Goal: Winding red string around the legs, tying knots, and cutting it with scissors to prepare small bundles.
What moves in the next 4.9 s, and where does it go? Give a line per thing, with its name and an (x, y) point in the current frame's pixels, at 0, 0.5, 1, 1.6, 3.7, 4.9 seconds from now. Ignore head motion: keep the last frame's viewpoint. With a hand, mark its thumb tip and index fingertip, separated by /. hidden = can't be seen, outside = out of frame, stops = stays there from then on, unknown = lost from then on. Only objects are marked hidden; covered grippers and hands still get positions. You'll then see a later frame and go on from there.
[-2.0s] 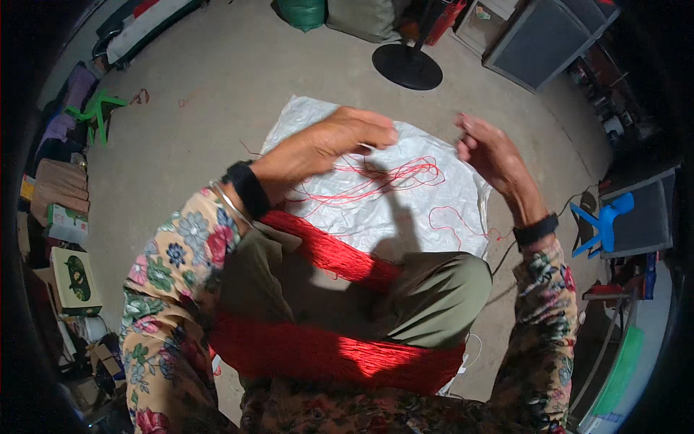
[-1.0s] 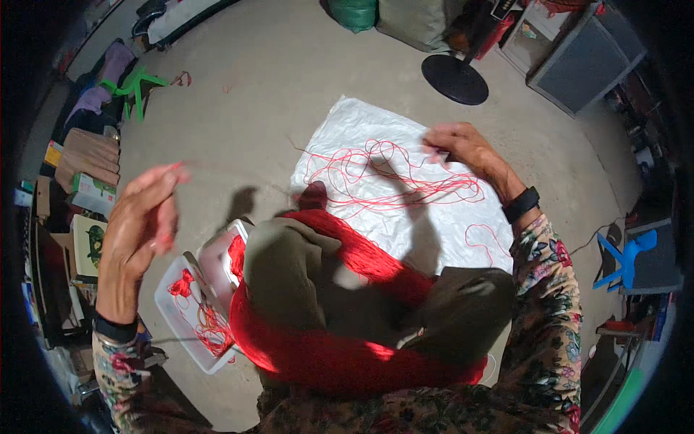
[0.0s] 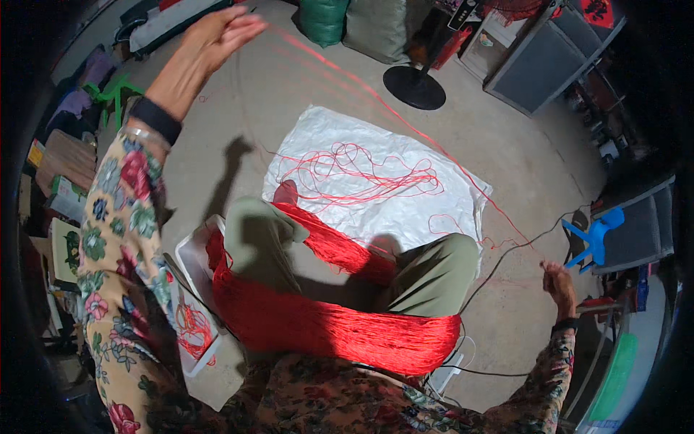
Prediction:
loose red string: (401, 119) (393, 153) (327, 160) (284, 124) (259, 145) (346, 162)
left hand: (235, 9)/(245, 14) (402, 123)/(409, 120) (145, 194)/(145, 202) (311, 11)/(331, 27) (276, 32)/(284, 43) (336, 78)/(330, 89)
right hand: (549, 261)/(543, 264) (427, 86)/(415, 86) (478, 147)/(476, 146) (294, 179)/(277, 192) (290, 111)/(272, 118) (469, 153)/(466, 157)

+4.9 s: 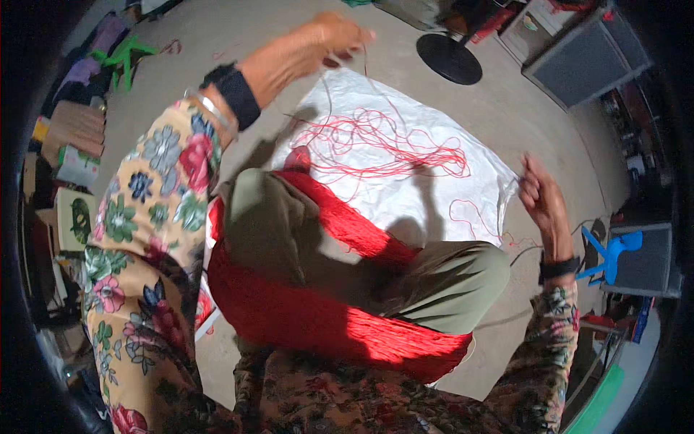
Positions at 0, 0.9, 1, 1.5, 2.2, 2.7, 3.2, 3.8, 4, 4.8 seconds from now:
loose red string: (374, 146) (355, 150) (349, 155) (232, 199) (433, 120) (465, 132) (346, 146) (245, 180) (319, 183) (417, 168)
left hand: (370, 33)/(361, 46) (139, 164)/(143, 172) (123, 157)/(129, 168) (186, 23)/(232, 28) outside (430, 167)/(444, 150) (126, 181)/(128, 191) outside (118, 36)/(135, 31) (468, 132)/(463, 140)
right hand: (531, 162)/(525, 166) (522, 169)/(525, 153) (489, 150)/(490, 151) (305, 321)/(280, 298) (562, 266)/(558, 268) (507, 111)/(493, 103) (502, 147)/(498, 149) (272, 270)/(256, 249) (526, 298)/(522, 302) (488, 110)/(473, 115)

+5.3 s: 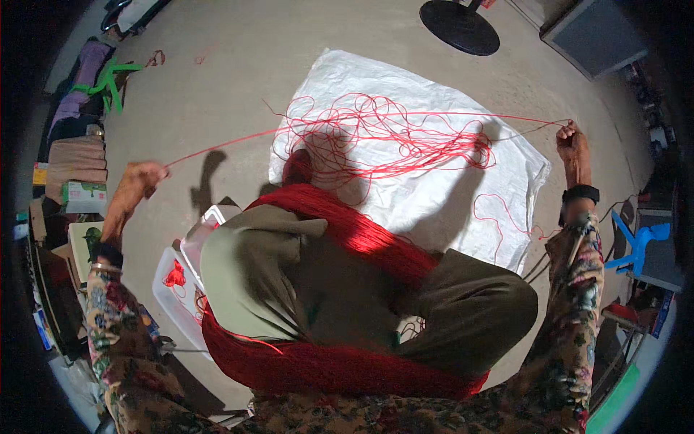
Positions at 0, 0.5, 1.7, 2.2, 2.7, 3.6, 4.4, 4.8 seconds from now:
loose red string: (374, 125) (342, 200) (365, 170) (428, 103) (360, 154) (393, 219) (469, 116) (355, 149)
left hand: (163, 170)/(162, 179) (148, 177)/(162, 212) (304, 87)/(308, 96) (300, 134)/(316, 127) (122, 211)/(131, 226) (109, 56)/(125, 50) (376, 143)/(399, 136) (122, 194)/(123, 205)
right hand: (567, 123)/(565, 118) (427, 94)/(408, 102) (560, 209)/(553, 210) (558, 93)/(543, 81) (498, 137)/(495, 141) (599, 325)/(594, 326) (533, 101)/(517, 85) (554, 142)/(548, 141)

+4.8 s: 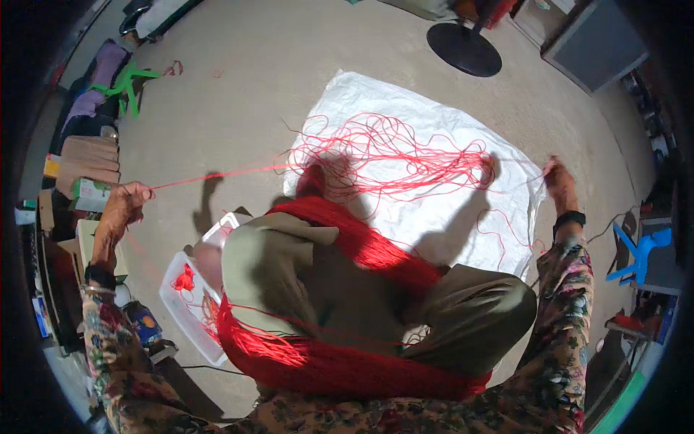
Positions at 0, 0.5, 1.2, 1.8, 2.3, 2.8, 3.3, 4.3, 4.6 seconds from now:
loose red string: (369, 161) (260, 173) (401, 242) (392, 204) (466, 163) (463, 132) (363, 167) (317, 322) (377, 232)
left hand: (145, 188)/(145, 199) (187, 104)/(240, 115) (191, 95)/(203, 94) (213, 64)/(219, 67) (470, 98)/(462, 122) (393, 140)/(387, 145) (111, 241)/(115, 247) (80, 158)/(91, 146) (128, 115)/(137, 106)
right hand: (553, 155)/(547, 155) (269, 268)/(264, 217) (576, 319)/(569, 322) (569, 290)/(561, 295) (564, 128)/(553, 124) (558, 128)/(547, 120) (523, 165)/(518, 166) (561, 345)/(555, 342) (594, 313)/(590, 320)

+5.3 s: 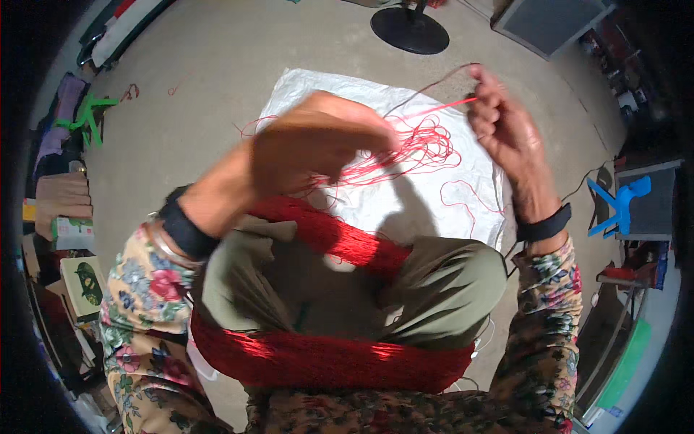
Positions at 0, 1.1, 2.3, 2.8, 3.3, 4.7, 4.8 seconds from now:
loose red string: (432, 111) (277, 54) (391, 204) (495, 250) (456, 200) (231, 255) (228, 259)
large scissors with black and blue handles: hidden hidden hidden (447, 320) (442, 316) (370, 376) (358, 374)
left hand: (386, 130)/(386, 151) (139, 86)/(140, 85) (53, 342)/(56, 339) (394, 327)/(398, 342) (292, 301)/(308, 308) (191, 213)/(213, 221) (187, 221)/(210, 230)
right hand: (486, 77)/(469, 75) (476, 73)/(470, 72) (512, 301)/(505, 300) (433, 331)/(431, 332) (415, 328)/(429, 329) outside/(380, 408) outside/(369, 409)

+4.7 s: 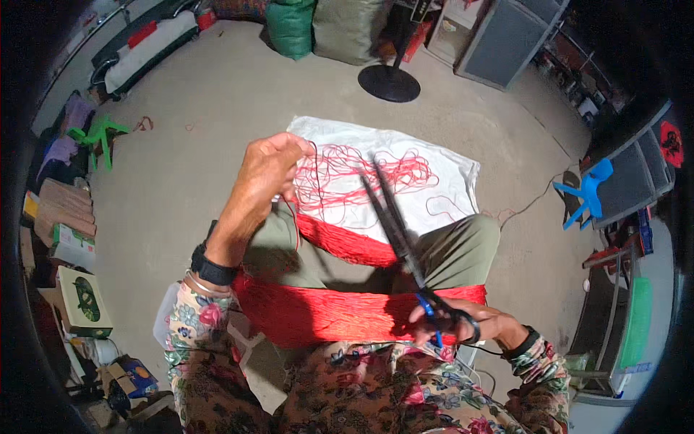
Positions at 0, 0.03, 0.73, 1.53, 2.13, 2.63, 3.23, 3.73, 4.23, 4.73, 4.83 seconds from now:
loose red string: (320, 174) (321, 172) (349, 173) (400, 181) (430, 193) (420, 186) (399, 182) (366, 168) (300, 179) (259, 230) (268, 223)
large scissors with black and blue handles: (410, 260) (401, 261) (386, 252) (466, 242) (462, 316) (459, 313) (449, 312) hidden hidden hidden hidden
left hand: (304, 144)/(311, 154) (305, 144)/(311, 156) (349, 195)/(339, 211) (327, 191)/(313, 210) (339, 180)/(336, 201) (318, 186)/(317, 206) (288, 196)/(289, 214) (268, 193)/(285, 206) (286, 194)/(305, 200) (195, 229)/(222, 224) (128, 242)/(153, 235)
right hand: (469, 327)/(421, 314) (460, 331)/(412, 318) (452, 322)/(402, 319) (474, 329)/(467, 321) (448, 329)/(449, 337) (443, 324)/(447, 330) (431, 321)/(439, 323) (491, 265)/(487, 272) (316, 223)/(303, 203) (314, 219)/(308, 222) (340, 204)/(334, 207)

